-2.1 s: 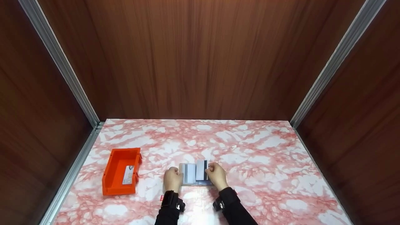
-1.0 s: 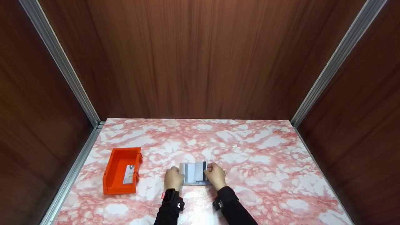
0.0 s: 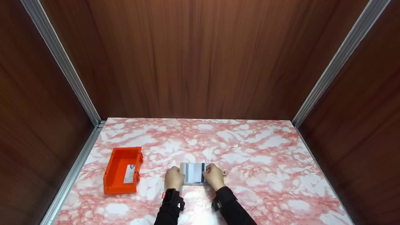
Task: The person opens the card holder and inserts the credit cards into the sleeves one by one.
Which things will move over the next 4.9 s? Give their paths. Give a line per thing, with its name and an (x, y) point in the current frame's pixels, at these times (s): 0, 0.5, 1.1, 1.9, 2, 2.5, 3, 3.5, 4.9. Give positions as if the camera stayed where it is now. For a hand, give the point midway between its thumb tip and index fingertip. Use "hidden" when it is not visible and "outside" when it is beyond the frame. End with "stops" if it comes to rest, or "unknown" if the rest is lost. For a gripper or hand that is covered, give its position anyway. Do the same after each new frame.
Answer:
gray credit card with black stripe: (199, 173) (195, 173) (192, 172) stops
right hand: (208, 169) (204, 169) (203, 173) (200, 173) (200, 173) (200, 172) (205, 169) (214, 170) (217, 175)

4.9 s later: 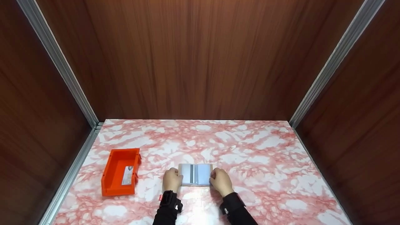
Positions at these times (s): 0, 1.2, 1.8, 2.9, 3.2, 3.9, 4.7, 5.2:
left hand: (183, 171) (174, 166) (154, 155) (128, 170) (127, 173) (129, 174) stops

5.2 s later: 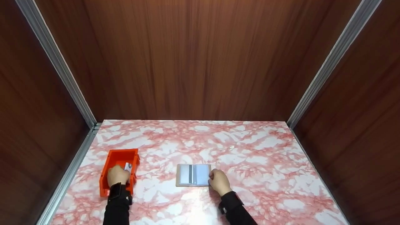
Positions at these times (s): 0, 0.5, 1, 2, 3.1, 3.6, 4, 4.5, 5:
white credit card with printed emblem: (127, 171) (128, 169) (126, 168) (130, 155) (170, 163) (181, 168) (187, 172) (190, 174) (191, 174)
left hand: (129, 172) (131, 169) (126, 166) (128, 151) (168, 158) (178, 164) (185, 167) (187, 171) (188, 171)

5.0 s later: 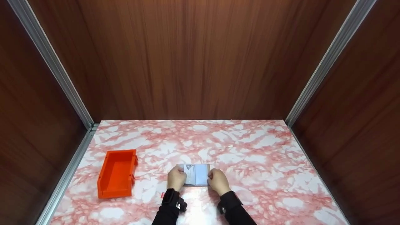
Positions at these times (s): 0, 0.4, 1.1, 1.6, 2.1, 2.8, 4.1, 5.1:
white credit card with printed emblem: (189, 174) (191, 174) (193, 174) (195, 174) (199, 174) stops
left hand: (186, 171) (188, 171) (190, 171) (193, 171) (197, 171) (196, 170) (175, 169) (177, 173)

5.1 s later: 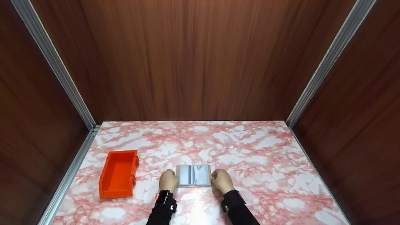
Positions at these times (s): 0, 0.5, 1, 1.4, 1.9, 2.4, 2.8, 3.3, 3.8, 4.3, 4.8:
tan card holder with clear sleeves: (194, 176) (194, 176) (196, 175) (199, 175) (202, 174) stops
left hand: (178, 173) (179, 173) (185, 168) (194, 167) (203, 170) (203, 174) stops
right hand: (216, 175) (216, 175) (216, 175) (216, 175) (216, 175) (216, 175) (218, 173) (226, 168) (226, 170) (224, 170) (217, 168)

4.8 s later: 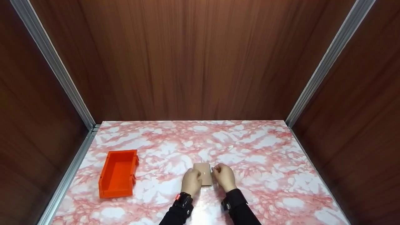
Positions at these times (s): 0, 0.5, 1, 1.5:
right hand: (217, 168) (212, 168) (209, 169) (208, 171)

